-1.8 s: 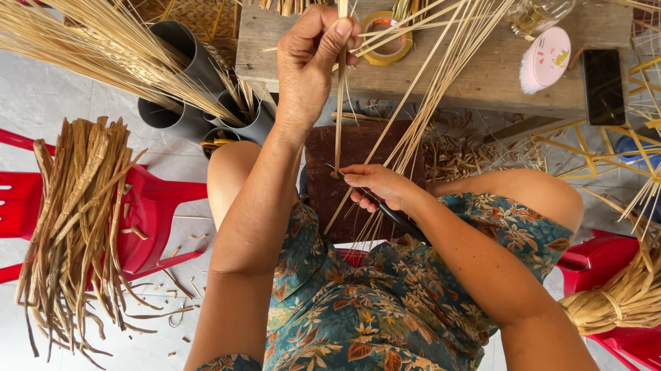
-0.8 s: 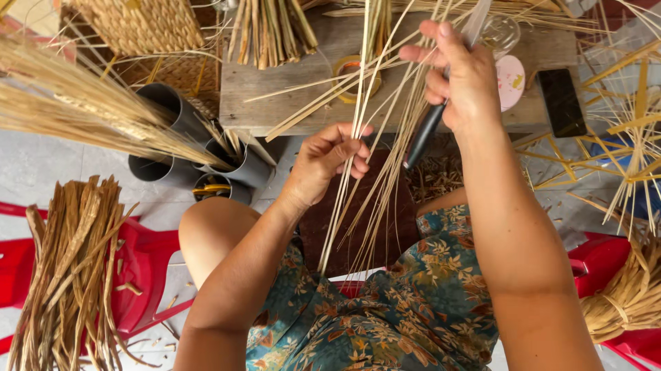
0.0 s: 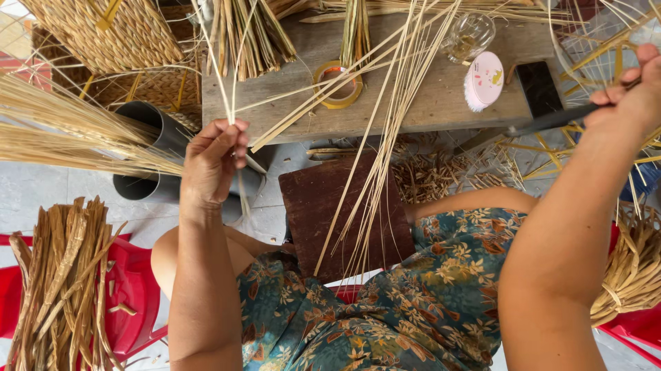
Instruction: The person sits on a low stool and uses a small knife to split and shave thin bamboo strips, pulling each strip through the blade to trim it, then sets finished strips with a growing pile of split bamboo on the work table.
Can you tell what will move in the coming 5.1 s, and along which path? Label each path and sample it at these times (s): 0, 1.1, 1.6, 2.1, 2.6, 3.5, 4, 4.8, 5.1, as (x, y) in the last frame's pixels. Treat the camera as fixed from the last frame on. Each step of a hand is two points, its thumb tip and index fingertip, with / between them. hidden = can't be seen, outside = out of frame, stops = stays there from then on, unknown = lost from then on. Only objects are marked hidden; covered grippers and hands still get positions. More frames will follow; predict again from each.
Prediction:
black-handled knife: (594, 107) (464, 76) (537, 62) (428, 125) (453, 91) (589, 82) (443, 117) (430, 80) (452, 63)
thin bamboo strip: (233, 98) (390, 103) (375, 123) (389, 114) (391, 118) (345, 84) (287, 67) (297, 115) (316, 98)
thin bamboo strip: (215, 67) (312, 62) (348, 108) (367, 115) (369, 118) (307, 77) (264, 67) (498, 77) outside
left hand: (238, 130)/(246, 126) (311, 97)/(320, 101) (364, 141)/(371, 139) (378, 140)/(384, 135) (382, 168)/(382, 175) (334, 140)/(341, 138) (311, 78)/(316, 77) (379, 80)/(374, 64) (372, 71)/(371, 50)
right hand: outside/(658, 33) (437, 33)/(430, 43) (534, 5)/outside (393, 101)/(389, 103) (434, 59)/(434, 52) (625, 18)/(603, 23) (401, 106)/(388, 111) (394, 82)/(387, 81) (490, 3)/(411, 1)

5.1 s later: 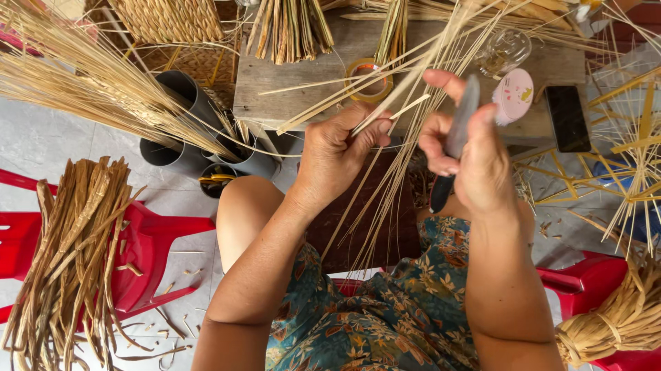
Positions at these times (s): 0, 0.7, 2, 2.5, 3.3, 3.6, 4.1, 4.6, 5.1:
black-handled knife: (454, 144) (418, 179) (410, 190) stops
thin bamboo strip: (330, 144) (319, 152) (319, 152) (324, 152) (321, 154) (319, 156) stops
thin bamboo strip: (418, 70) (366, 67) (355, 75) (370, 77) (385, 78) (394, 81) (359, 76) (340, 75) (356, 76)
left hand: (385, 131)/(388, 113) (390, 129)/(393, 118) (395, 132)/(396, 121) (402, 134)/(404, 121) (399, 134)/(402, 120) (396, 135)/(400, 120) (391, 133)/(393, 121) stops
right hand: (493, 108)/(430, 81) (438, 146)/(415, 111) (428, 155)/(412, 112) (433, 157)/(421, 116) (430, 152)/(420, 116) (428, 149)/(418, 115) (422, 144)/(408, 115) (426, 150)/(410, 115) (426, 150)/(409, 114)

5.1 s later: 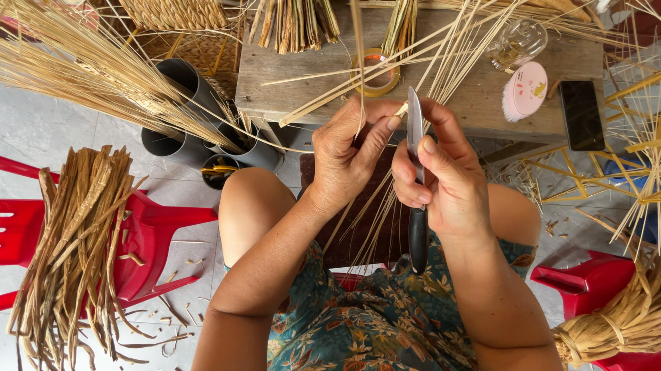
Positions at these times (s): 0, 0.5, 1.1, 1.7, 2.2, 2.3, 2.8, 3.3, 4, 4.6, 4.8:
black-handled knife: (417, 179) (418, 178) (421, 171) (422, 170) (425, 163) (421, 164) (415, 164) (496, 143) (610, 159) (459, 170) (458, 175)
thin bamboo strip: (320, 151) (319, 152) (314, 145) (317, 141) (317, 138) (318, 137) (320, 132) (362, 85) (384, 88) (407, 145) (418, 155)
thin bamboo strip: (360, 64) (411, 65) (383, 63) (452, 75) (396, 66) (394, 65) (373, 64) (324, 103) (285, 131) (408, 66) (444, 69)
left hand: (395, 120)/(397, 108) (396, 119)/(399, 108) (393, 119)/(393, 105) (394, 120)/(393, 108) (393, 121)/(392, 111) (396, 122)/(395, 112) (375, 105)/(376, 98) (325, 67)/(351, 70) (227, 52)/(243, 33) (420, 135)/(420, 99) (430, 145)/(434, 111)
right hand: (432, 141)/(415, 104) (430, 139)/(414, 107) (433, 129)/(420, 100) (433, 121)/(417, 110) (440, 117)/(421, 102) (432, 118)/(417, 106) (425, 119)/(411, 113) (529, 97)/(505, 111) (655, 99)/(648, 103) (479, 134)/(460, 83) (472, 142)/(452, 94)

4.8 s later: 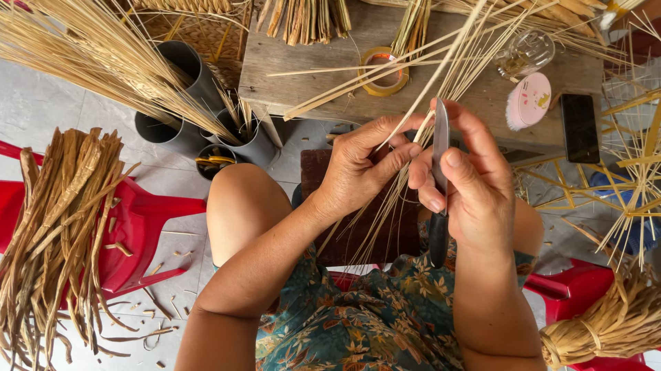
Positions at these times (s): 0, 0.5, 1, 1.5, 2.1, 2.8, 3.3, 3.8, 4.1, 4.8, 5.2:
black-handled knife: (439, 183) (433, 189) (430, 192) (426, 193) (424, 192) (426, 192) (425, 195) (426, 192) (437, 188) (429, 190) (427, 192)
thin bamboo strip: (403, 160) (402, 161) (403, 165) (400, 165) (399, 164) (407, 159) (405, 138) (388, 118) (415, 122) (404, 130) (399, 132)
thin bamboo strip: (434, 77) (398, 79) (405, 82) (445, 79) (426, 78) (519, 85) (343, 72) (187, 47) (383, 58) (343, 83) (383, 70)
left hand: (415, 151)/(421, 118) (416, 143)/(416, 125) (419, 143)/(418, 125) (415, 142)/(414, 121) (412, 137)/(411, 125) (408, 135)/(398, 126) (398, 124)/(397, 90) (315, 64)/(324, 67) (409, 117)/(410, 88) (388, 94)/(385, 93) (398, 93)/(404, 97)
right hand: (454, 152)/(440, 103) (453, 158)/(431, 117) (447, 162)/(439, 121) (440, 158)/(431, 124) (433, 153)/(427, 117) (427, 158)/(424, 129) (415, 153)/(410, 129) (405, 147)/(401, 133) (428, 143)/(423, 128) (415, 145)/(408, 135) (409, 146)/(401, 138)

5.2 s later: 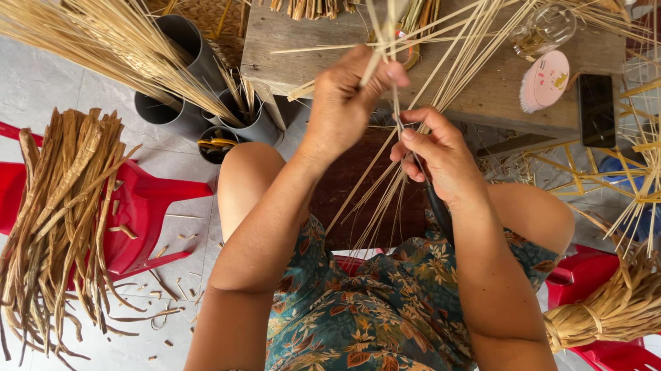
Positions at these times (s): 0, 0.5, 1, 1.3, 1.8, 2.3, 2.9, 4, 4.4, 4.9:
black-handled knife: (427, 177) (427, 180) (420, 180) (423, 184) (403, 169) (399, 218) (394, 174) (434, 159) (467, 198) (465, 205)
thin bamboo strip: (398, 115) (395, 115) (373, 98) (359, 90) (376, 94) (423, 122) hidden hidden hidden hidden
thin bamboo strip: (380, 49) (379, 57) (312, 33) (274, 82) (373, 68) (348, 61) (424, 72) (419, 102) (438, 145) (445, 152)
left hand: (396, 74)/(403, 78) (405, 83)/(407, 78) (340, 31)/(354, 40) (263, 7)/(288, 23) (387, 88)/(385, 82) (349, 72)/(363, 64) (398, 110)/(405, 97) (434, 87)/(442, 65) (454, 140)/(460, 118) (457, 150)/(467, 131)
right hand: (408, 130)/(400, 121) (409, 133)/(399, 125) (395, 137)/(390, 130) (397, 135)/(392, 132) (374, 143)/(368, 146) (380, 158)/(376, 169) (376, 149)/(368, 139) (481, 105)/(420, 87) (500, 169)/(486, 116) (494, 175)/(482, 130)

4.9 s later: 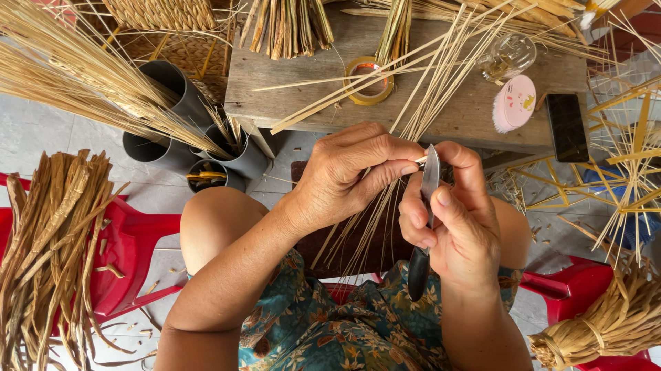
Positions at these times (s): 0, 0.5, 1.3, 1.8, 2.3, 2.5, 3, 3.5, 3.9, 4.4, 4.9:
black-handled knife: (424, 222) (425, 225) (429, 222) (429, 219) (433, 217) (420, 208) (417, 219) (401, 193) (405, 198) (395, 199) (406, 201)
thin bamboo strip: (403, 173) (404, 176) (403, 176) (405, 174) (409, 170) (413, 162) (418, 160) (459, 83) (461, 74) (463, 92) (474, 106)
left hand: (414, 171)/(420, 154) (407, 174)/(419, 157) (404, 174)/(418, 157) (414, 169)/(415, 156) (408, 169)/(414, 153) (406, 163)/(414, 149) (420, 161)/(427, 144) (377, 116)/(378, 77) (406, 123)/(404, 108) (384, 104)/(379, 80) (394, 135)/(400, 116)
right hand: (447, 193)/(436, 153) (447, 194)/(433, 156) (448, 185)/(430, 156) (448, 180)/(431, 157) (450, 182)/(438, 155) (434, 172)/(426, 148) (417, 172)/(408, 151) (397, 139)/(391, 128) (403, 137)/(392, 112) (383, 137)/(374, 128) (394, 133)/(382, 113)

